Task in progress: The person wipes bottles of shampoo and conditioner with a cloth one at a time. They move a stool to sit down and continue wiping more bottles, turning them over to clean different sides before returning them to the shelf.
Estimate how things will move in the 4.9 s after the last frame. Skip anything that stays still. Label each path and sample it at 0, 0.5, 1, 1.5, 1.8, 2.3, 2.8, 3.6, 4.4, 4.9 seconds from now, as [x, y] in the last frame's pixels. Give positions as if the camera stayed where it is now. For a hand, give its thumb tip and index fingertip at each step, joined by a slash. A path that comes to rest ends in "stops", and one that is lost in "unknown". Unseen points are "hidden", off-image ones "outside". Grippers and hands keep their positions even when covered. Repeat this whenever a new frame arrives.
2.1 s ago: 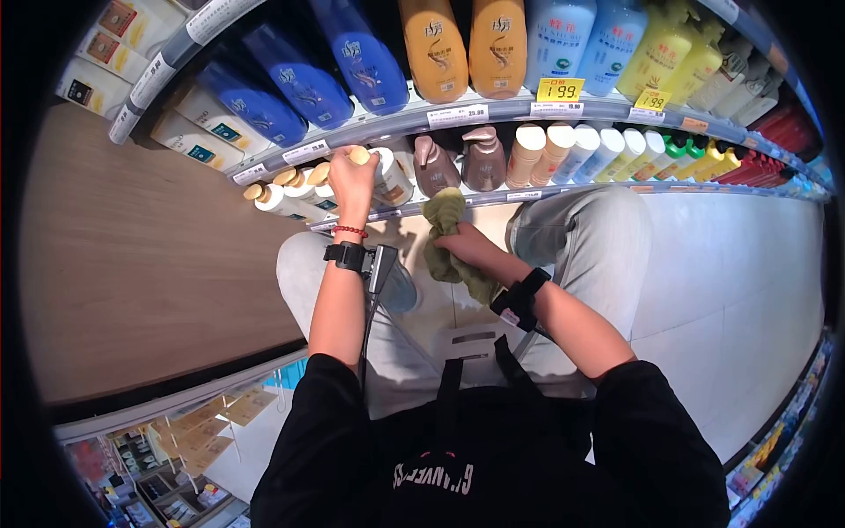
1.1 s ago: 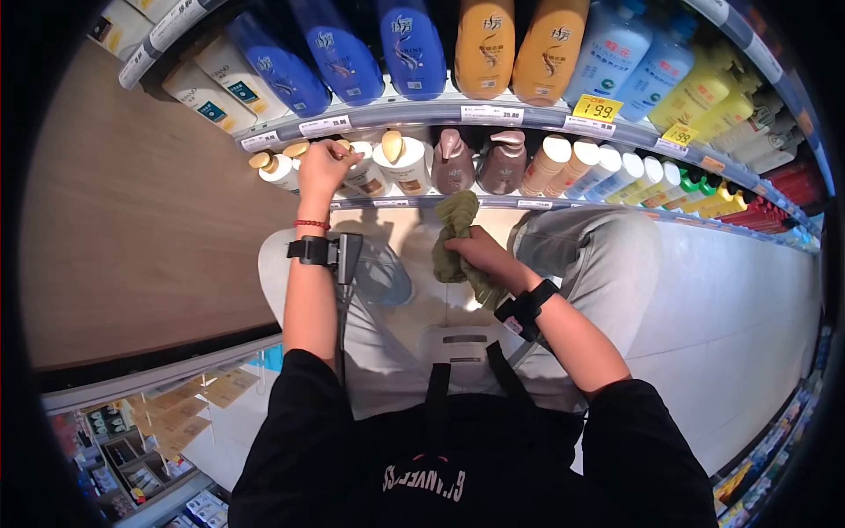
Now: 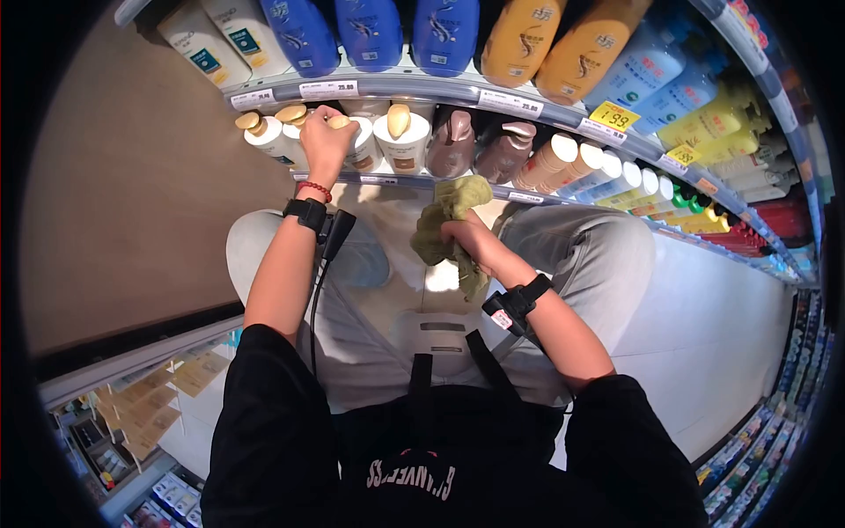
green cloth: [446, 218] [443, 203] [474, 211] [399, 310] [436, 313] [453, 256] [458, 267] [469, 175] [486, 191] [497, 187]
white bottle with gold pump and brown label: [358, 145] [348, 150] [383, 195] [423, 247] [412, 215] [443, 227] [464, 224] [470, 205] [508, 194] [504, 189]
left hand: [354, 124]/[340, 123] [357, 136]/[341, 132] [453, 228]/[444, 198] [410, 184]/[398, 173] [344, 136]/[341, 134] [434, 216]/[428, 209] [460, 233]/[453, 228] [470, 209]/[482, 172] [487, 212]/[534, 174] [479, 220]/[515, 187]
right hand: [440, 230]/[434, 220] [459, 192]/[445, 187] [458, 236]/[443, 202] [423, 237]/[399, 245] [433, 229]/[412, 249] [450, 216]/[426, 226] [446, 202]/[429, 211] [449, 210]/[457, 178] [471, 215]/[485, 199] [462, 222]/[474, 202]

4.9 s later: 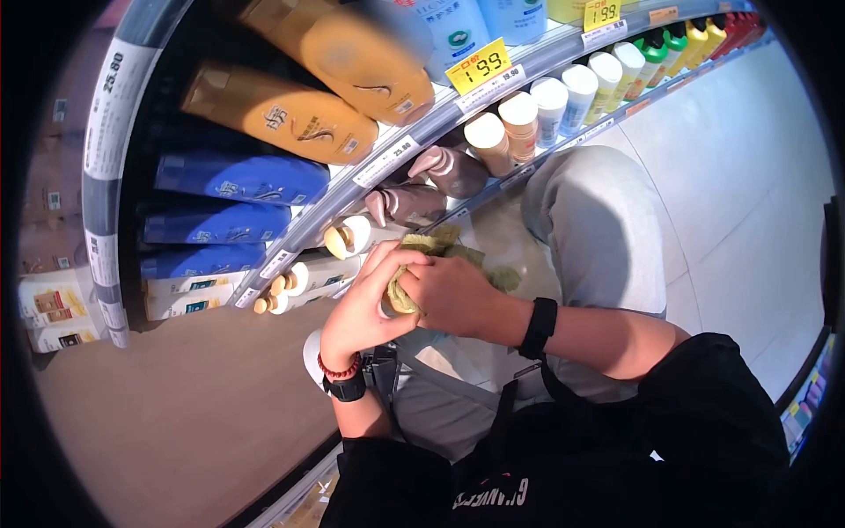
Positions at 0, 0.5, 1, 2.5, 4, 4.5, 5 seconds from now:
green cloth: [429, 253] [434, 231] [418, 255] [415, 283] [406, 301] [376, 291] [365, 299]
white bottle with gold pump and brown label: [396, 298] [405, 283] [409, 307] [421, 329] [422, 339] [388, 325] [369, 330]
left hand: [415, 318]/[424, 264] [398, 301]/[398, 262] [388, 215]/[370, 209] [380, 211]/[365, 211] [345, 228]/[332, 231] [343, 296]/[338, 296] [391, 346]/[360, 321]
right hand: [420, 310]/[414, 290] [425, 300]/[424, 273] [436, 316]/[429, 295] [441, 336]/[430, 314] [430, 344]/[426, 324] [396, 336]/[396, 312] [384, 338]/[380, 312]

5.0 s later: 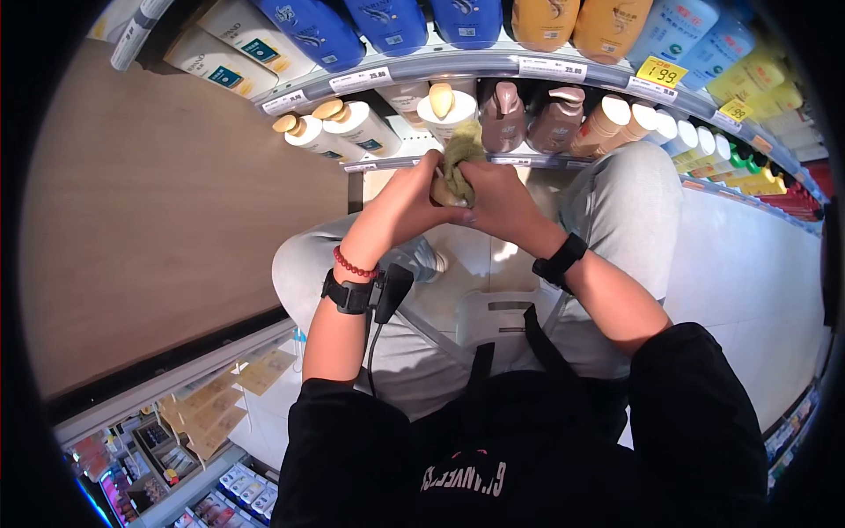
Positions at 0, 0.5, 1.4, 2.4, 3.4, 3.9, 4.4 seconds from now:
green cloth: [459, 161] [468, 150] [512, 145] [511, 149] [503, 154] stops
white bottle with gold pump and brown label: [445, 193] [443, 181] [420, 136] [415, 121] [411, 124] [405, 125] [385, 112]
left hand: [469, 219]/[442, 177] [460, 195]/[445, 161] [396, 105]/[366, 126] [388, 102]/[366, 105] [395, 98]/[366, 99] [372, 109]/[346, 105] [302, 125]/[281, 131]
right hand: [452, 211]/[465, 182] [447, 202]/[465, 173] [497, 166]/[513, 154] [501, 173]/[513, 160] [494, 179]/[505, 162] stops

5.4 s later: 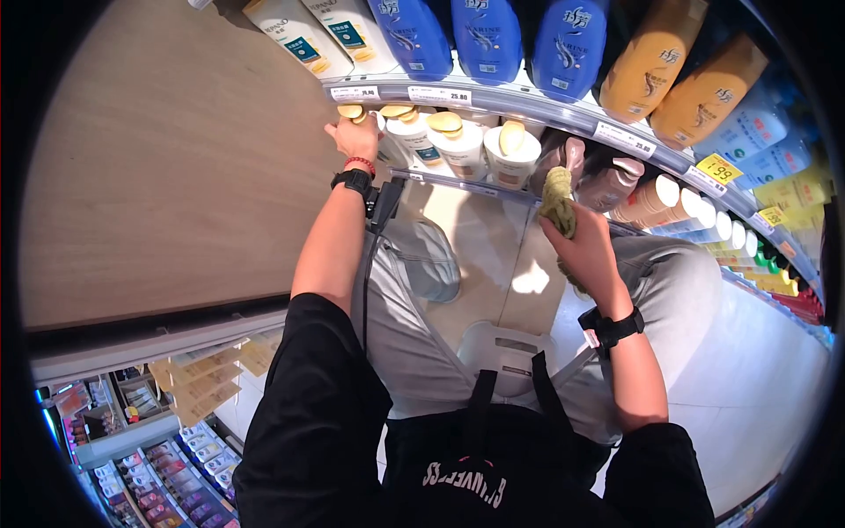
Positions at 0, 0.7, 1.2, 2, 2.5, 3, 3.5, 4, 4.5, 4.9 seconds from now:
green cloth: [558, 203] [556, 203] [561, 201] [555, 206] [506, 252] [509, 261] stops
white bottle with gold pump and brown label: [459, 145] [459, 145] [459, 145] [459, 145] [459, 145] [459, 145] [459, 145] [476, 150] [471, 152] [469, 149]
white bottle with gold pump and teal label: [415, 137] [422, 140] [421, 143] [424, 145] [400, 127] stops
white bottle with gold pump and teal label: [372, 133] [357, 125] stops
left hand: [375, 115]/[360, 112] [414, 111]/[388, 116] [406, 110]/[398, 112] [429, 133]/[396, 112] [509, 161]/[496, 129] [534, 147]/[512, 138] [533, 148]/[510, 139] [457, 159]/[474, 116] [471, 124]/[445, 111] [473, 123]/[446, 115]
right hand: [549, 222]/[557, 216] [546, 222]/[557, 215] [551, 220]/[563, 219] [544, 228]/[556, 219] [507, 287]/[513, 279] [514, 300]/[512, 296] [508, 300]/[511, 293] [508, 298]/[511, 292] [504, 292]/[512, 283] [504, 291]/[511, 282]

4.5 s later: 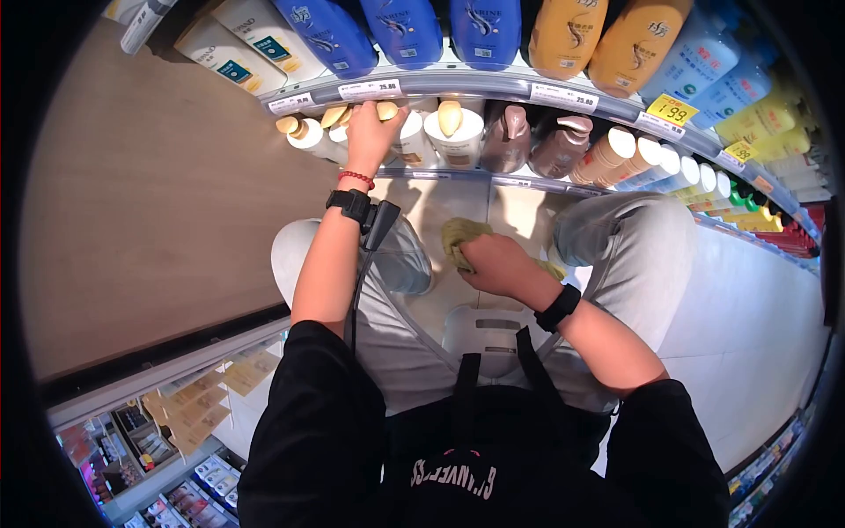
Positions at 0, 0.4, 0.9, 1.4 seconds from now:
white bottle with gold pump and teal label: [339, 125] [339, 125] [363, 142] [365, 138]
left hand: [407, 111]/[380, 103] [409, 110]/[382, 107] [366, 134]/[351, 112] [348, 110]/[338, 115]

